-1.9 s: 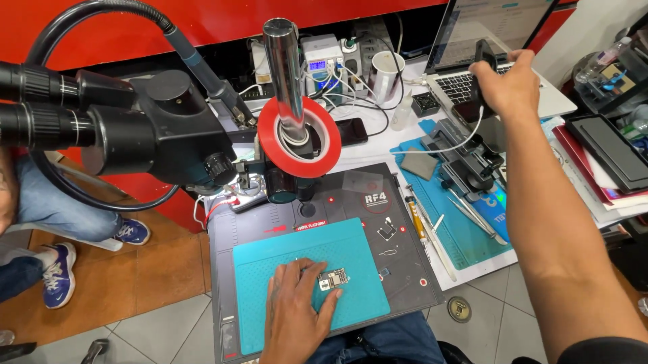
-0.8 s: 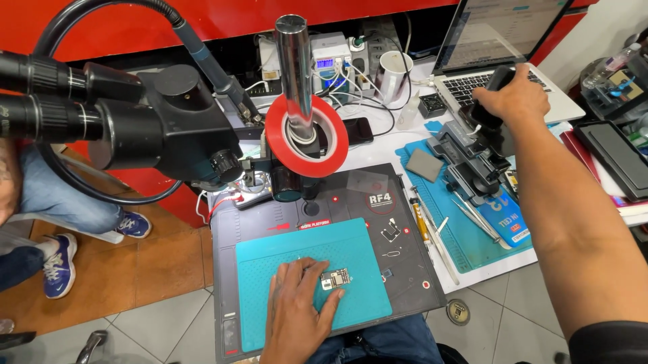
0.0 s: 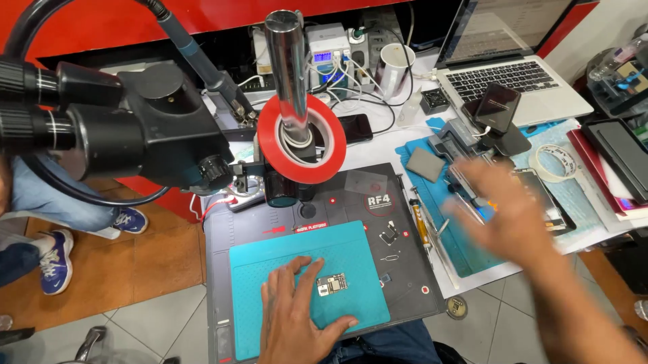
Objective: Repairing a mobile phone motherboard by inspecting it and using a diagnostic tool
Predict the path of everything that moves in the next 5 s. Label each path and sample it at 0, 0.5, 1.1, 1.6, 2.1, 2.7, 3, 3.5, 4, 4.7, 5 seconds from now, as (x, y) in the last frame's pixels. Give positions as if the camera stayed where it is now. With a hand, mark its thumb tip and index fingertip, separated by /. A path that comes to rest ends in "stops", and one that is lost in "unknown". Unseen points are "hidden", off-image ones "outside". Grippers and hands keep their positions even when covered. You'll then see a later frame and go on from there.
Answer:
small black and silver shield plate: (389, 236) (389, 236) (389, 236) (376, 202) stops
small metal bracket: (391, 225) (391, 225) (391, 225) (391, 225) (391, 225) (391, 221) (389, 203) (386, 200) (385, 200) hidden hidden
right hand: (446, 208)/(458, 167) (388, 244)/(394, 218) (389, 232)/(390, 231) (387, 193)/(386, 200) (399, 227)/(392, 217) (393, 220)/(401, 225) (393, 204)/(402, 204) (397, 214)/(390, 209) (388, 241)/(394, 242) (393, 202)/(384, 199) (377, 189)/(381, 177)

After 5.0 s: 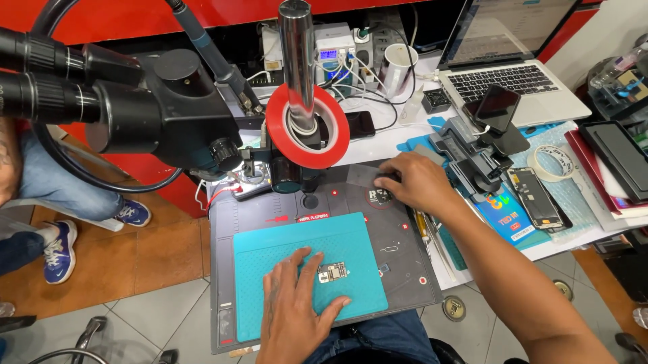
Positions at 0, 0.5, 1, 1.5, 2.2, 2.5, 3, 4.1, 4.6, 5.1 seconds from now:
clear plastic sheet: (367, 176) (363, 157) hidden hidden hidden hidden hidden hidden hidden hidden
SIM ejector pin: (389, 249) (389, 249) (389, 249) (389, 249) (389, 248) (388, 248) (384, 247) (393, 234) (385, 186) hidden
SIM card tray: (384, 269) (384, 269) (384, 269) (384, 269) (384, 250) (326, 246) (320, 255) (318, 258) (317, 256) (343, 223)
left hand: (349, 296)/(321, 258) (349, 296)/(321, 257) (348, 293)/(321, 255) (386, 284)/(378, 281) (378, 251)/(378, 257) (320, 250)/(324, 249) (316, 259)/(318, 256) (314, 262)/(316, 260) (312, 262)/(316, 258) (359, 208)/(355, 215)
right hand: (378, 182)/(383, 172) (372, 161)/(369, 160) (443, 178)/(433, 171) (415, 254)/(397, 238) (394, 249)/(392, 243) (407, 242)/(401, 252) (404, 243)/(401, 252) (405, 236)/(409, 237) (389, 179)/(394, 184) (406, 228)/(406, 224)

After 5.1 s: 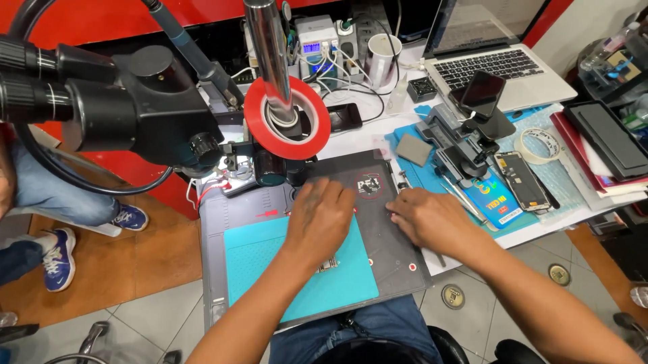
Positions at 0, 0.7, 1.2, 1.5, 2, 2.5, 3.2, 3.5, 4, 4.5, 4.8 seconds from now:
SIM card tray: (331, 216) (358, 182) hidden hidden hidden hidden hidden hidden hidden hidden hidden
left hand: (346, 199)/(342, 207) (345, 189)/(346, 192) (296, 257)/(291, 236) (317, 276)/(304, 250) (320, 269)/(312, 255) stops
right hand: (394, 218)/(394, 214) (397, 224)/(391, 218) (395, 193)/(398, 196) (389, 192)/(387, 190) (400, 192)/(393, 187) (391, 231)/(386, 234) (401, 224)/(403, 230) (387, 230)/(385, 226) (388, 224)/(397, 220) (394, 196)/(395, 194) (396, 197)/(389, 189)

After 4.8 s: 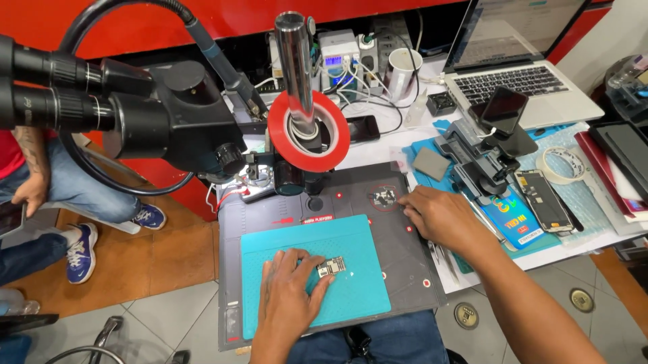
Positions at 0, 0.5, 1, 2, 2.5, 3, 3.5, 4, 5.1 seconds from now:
dark grey repair mat: (325, 251) (325, 251) (325, 251) (325, 251) (324, 247) (323, 244) (333, 239) (329, 240) (327, 247)
left hand: (330, 274)/(322, 259) (330, 275)/(322, 259) (329, 276)/(321, 258) (308, 301)/(292, 283) (250, 291)/(216, 261) (259, 309)/(219, 271) (208, 187)/(218, 183) (204, 186)/(222, 188) (225, 215)/(203, 199)
right hand: (409, 209)/(403, 201) (410, 215)/(408, 209) (401, 210)/(408, 206) (360, 315)/(376, 261) (363, 312)/(381, 255) (369, 321)/(382, 235) (351, 164)/(356, 154) (339, 165)/(351, 161) (343, 234)/(341, 198)

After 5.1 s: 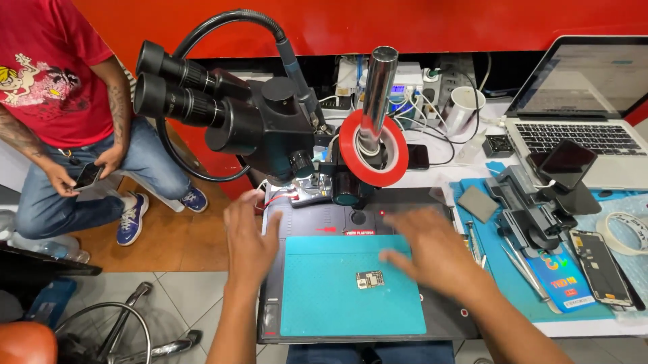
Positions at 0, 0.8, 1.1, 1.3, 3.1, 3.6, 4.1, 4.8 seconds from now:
left hand: (279, 213)/(263, 194) (362, 293)/(360, 278) (359, 291)/(356, 281) (359, 293)/(355, 282) unknown
right hand: (385, 254)/(388, 220) (369, 291)/(369, 274) (367, 294)/(365, 275) (368, 294)/(367, 279) (369, 297)/(365, 278) (364, 301)/(361, 280) (364, 298)/(362, 281) (367, 296)/(367, 274)

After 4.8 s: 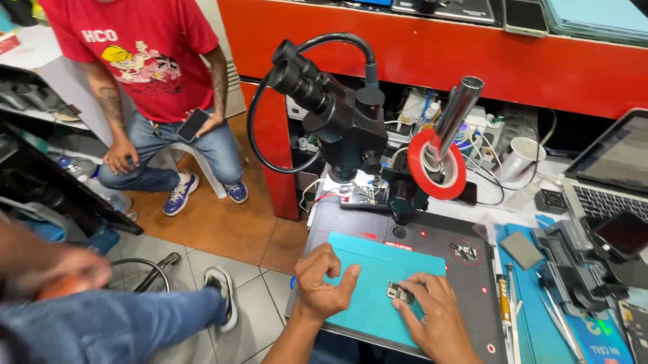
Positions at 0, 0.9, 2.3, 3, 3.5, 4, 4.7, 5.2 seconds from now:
phone motherboard: (400, 293) (394, 300) (386, 303) (387, 300) stops
left hand: (356, 265)/(333, 281) (385, 302)/(382, 287) outside outside outside (401, 332)/(400, 308) (390, 299)/(386, 291) (390, 299)/(382, 293)
right hand: (396, 302)/(399, 283) (397, 305)/(398, 293) (391, 304)/(396, 286) (393, 241)/(395, 246) (390, 242)/(394, 242) (393, 240)/(394, 250) (393, 243)/(399, 247) (389, 243)/(392, 238)

